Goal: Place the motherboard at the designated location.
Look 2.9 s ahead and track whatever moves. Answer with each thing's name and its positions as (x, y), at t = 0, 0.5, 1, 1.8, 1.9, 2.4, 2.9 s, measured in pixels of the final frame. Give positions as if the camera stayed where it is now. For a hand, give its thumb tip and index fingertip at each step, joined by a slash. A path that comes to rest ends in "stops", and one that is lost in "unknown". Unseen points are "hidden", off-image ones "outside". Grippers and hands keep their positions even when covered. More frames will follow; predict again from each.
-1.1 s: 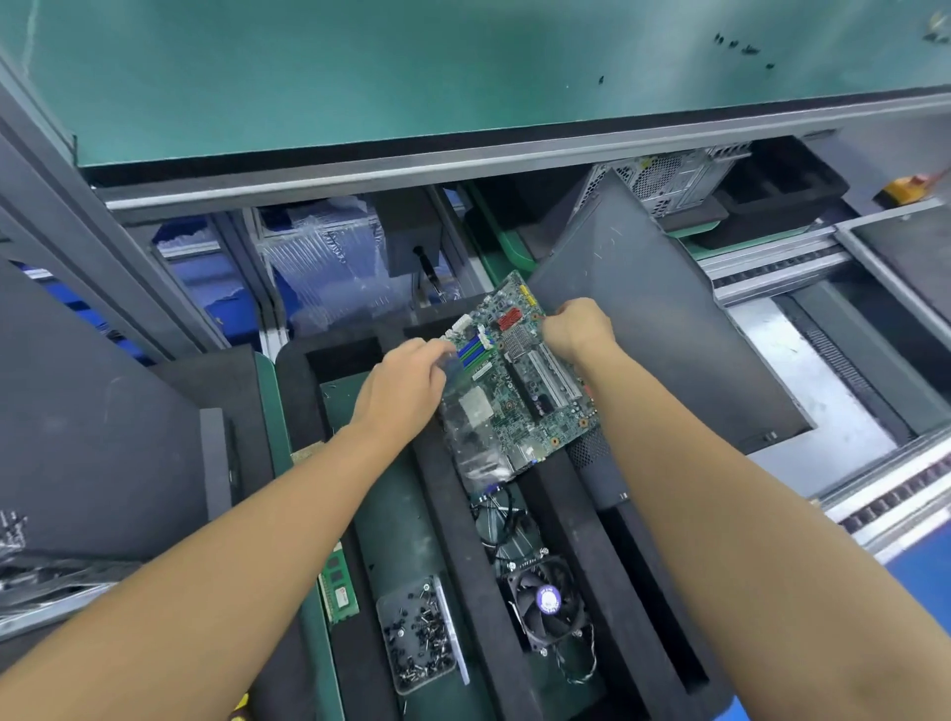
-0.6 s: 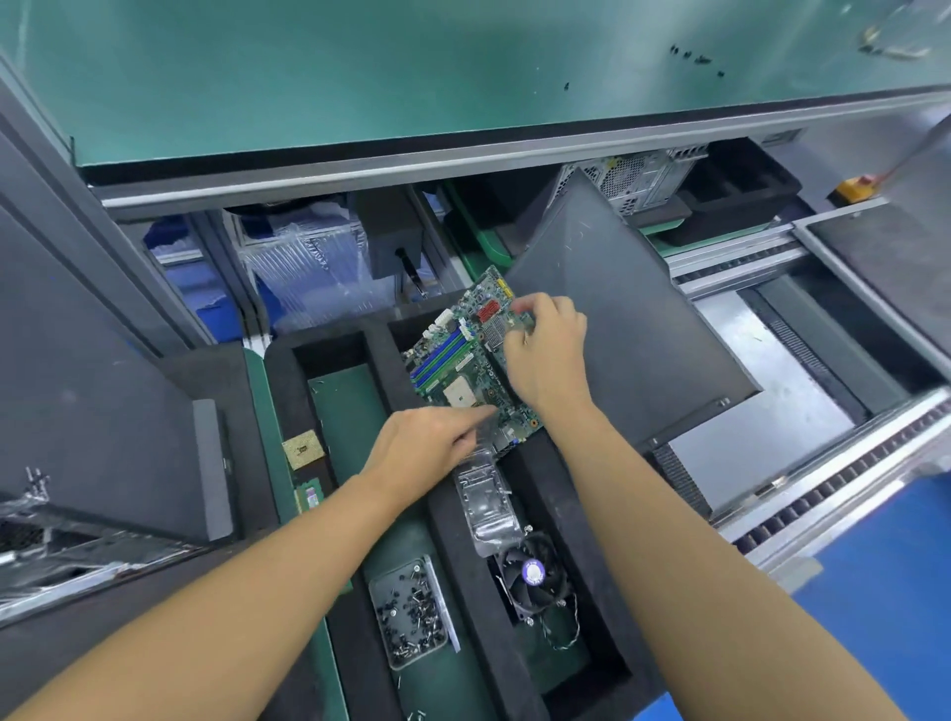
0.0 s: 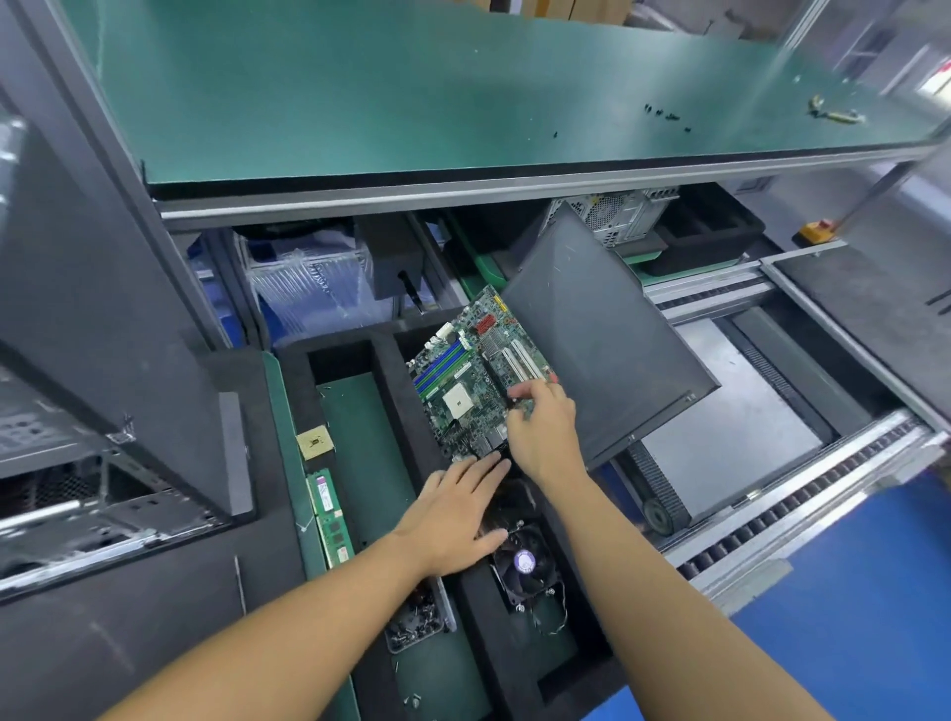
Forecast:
yellow-handled screwdriver: hidden (249, 648) (241, 636) outside outside outside hidden
left hand: (505, 527)/(503, 457) (305, 509)/(330, 499) outside outside outside unknown
right hand: (523, 412)/(509, 397) (380, 476)/(354, 473) (212, 686)/(253, 644) outside outside unknown

